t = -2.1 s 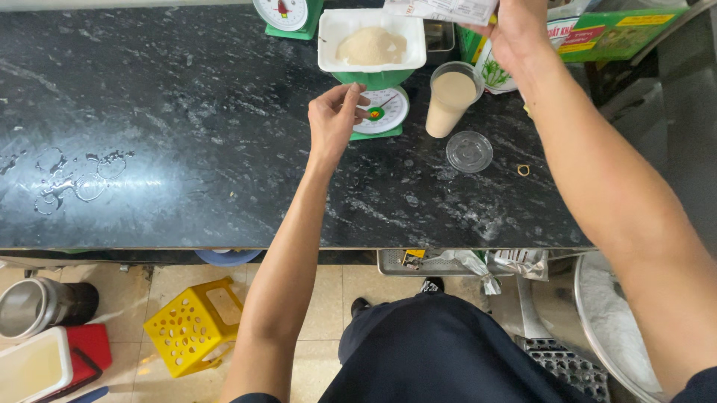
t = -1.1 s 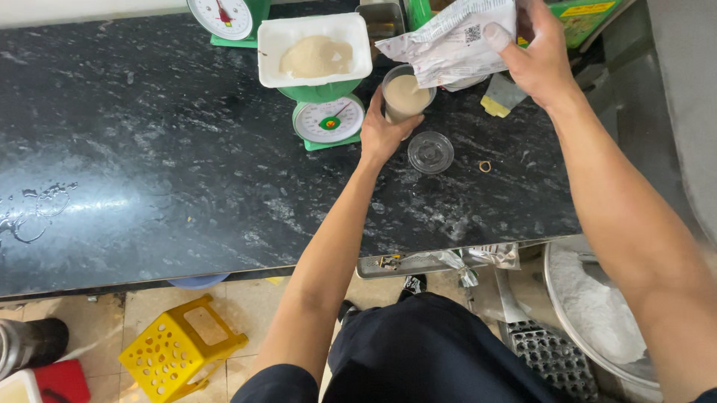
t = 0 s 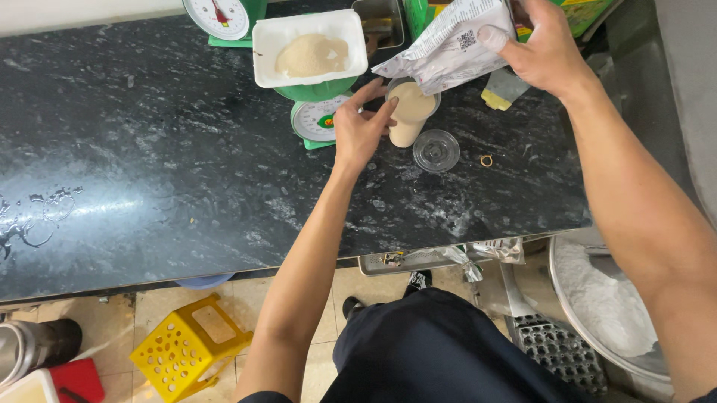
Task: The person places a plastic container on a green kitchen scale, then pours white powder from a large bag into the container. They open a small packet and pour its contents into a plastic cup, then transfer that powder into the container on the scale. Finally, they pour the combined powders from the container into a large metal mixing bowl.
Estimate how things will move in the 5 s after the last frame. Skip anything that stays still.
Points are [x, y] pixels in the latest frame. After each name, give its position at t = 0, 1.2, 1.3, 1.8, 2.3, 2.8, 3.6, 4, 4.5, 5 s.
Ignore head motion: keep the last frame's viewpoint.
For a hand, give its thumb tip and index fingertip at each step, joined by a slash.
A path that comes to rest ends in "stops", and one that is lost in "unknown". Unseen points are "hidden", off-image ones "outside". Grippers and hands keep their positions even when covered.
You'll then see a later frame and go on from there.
white foil packet with QR code: [454, 47] [441, 40] [441, 40] [438, 34] [438, 31] [438, 31] [481, 40] [522, 75] [635, 251] [648, 330]
left hand: [395, 101]/[380, 79] [399, 83]/[396, 74] [402, 83]/[398, 76] [401, 78]/[397, 71] [401, 77]/[395, 71] [401, 78]/[396, 71] [430, 62]/[419, 50] [501, 49]/[493, 26] [653, 202]/[665, 186] [611, 297]/[612, 292]
right hand: [484, 36]/[493, 7] [465, 27]/[467, 1] [464, 27]/outside [470, 22]/outside [495, 7]/outside [495, 4]/outside [502, 54]/[508, 11] [527, 105]/[527, 78] [626, 284]/[626, 267] [650, 351]/[683, 361]

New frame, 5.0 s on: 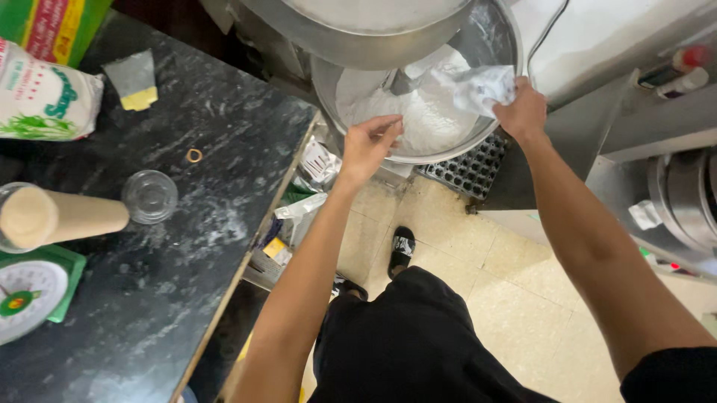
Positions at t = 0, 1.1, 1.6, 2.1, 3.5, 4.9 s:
white foil packet with QR code: [476, 90] [463, 78] hidden hidden [500, 71] [189, 122]
clear plastic cup of beige powder: [58, 216] [58, 216] [58, 216] [58, 216] [58, 216] [60, 201]
left hand: [396, 127]/[399, 117] [403, 124]/[404, 117] [333, 180]/[327, 171] [377, 156]/[369, 144] [421, 124]/[416, 116] [116, 199]/[43, 228]
right hand: [491, 103]/[516, 84] [481, 98]/[495, 72] unknown

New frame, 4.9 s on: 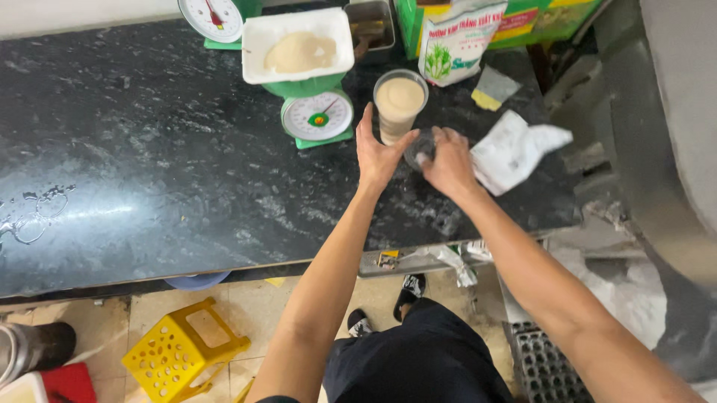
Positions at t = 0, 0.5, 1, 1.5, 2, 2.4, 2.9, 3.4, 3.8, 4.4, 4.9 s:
clear plastic cup of beige powder: [399, 105] [410, 89] [404, 93] [386, 90] [391, 113] [414, 28] outside outside outside outside outside
clear round plastic lid: [421, 153] [441, 132] [426, 46] [354, 62] [358, 79] outside outside outside outside hidden hidden
left hand: [415, 134]/[366, 104] [420, 115]/[380, 85] [426, 117]/[390, 82] [412, 109]/[390, 81] [407, 154]/[381, 112] [402, 124]/[385, 96] [413, 62]/[396, 35] [421, 38]/[407, 16] [355, 12]/outside [241, 75]/[241, 74] [218, 71]/[233, 72]
right hand: [423, 159]/[435, 128] [423, 146]/[424, 108] [435, 91]/[420, 64] [389, 103]/[381, 77] [402, 130]/[388, 81] [428, 33]/outside outside outside outside [372, 61]/[368, 62] [400, 82]/[395, 82]

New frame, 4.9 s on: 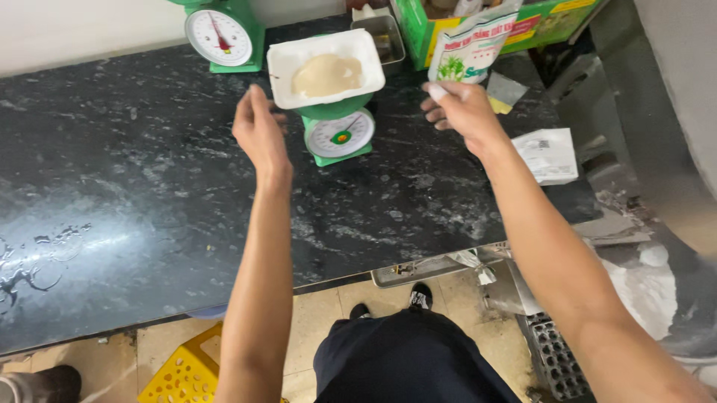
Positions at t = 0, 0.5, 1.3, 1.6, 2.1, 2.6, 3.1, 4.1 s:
white rectangular plastic container: [326, 69] [331, 70] [642, 263] [666, 307] [681, 283] outside [688, 281] [600, 111]
left hand: [254, 87]/[265, 87] [278, 78]/[284, 76] [595, 227]/[595, 222] [619, 268]/[622, 250] [613, 261]/[618, 252] [651, 255]/[647, 245] [657, 248]/[654, 234] [499, 155]/[482, 157]
right hand: [434, 88]/[425, 88] [375, 61]/[368, 70] [667, 294]/[652, 283] [681, 341]/[671, 330] [694, 314]/[703, 291] outside [694, 290]/[711, 284] [618, 142]/[612, 147]

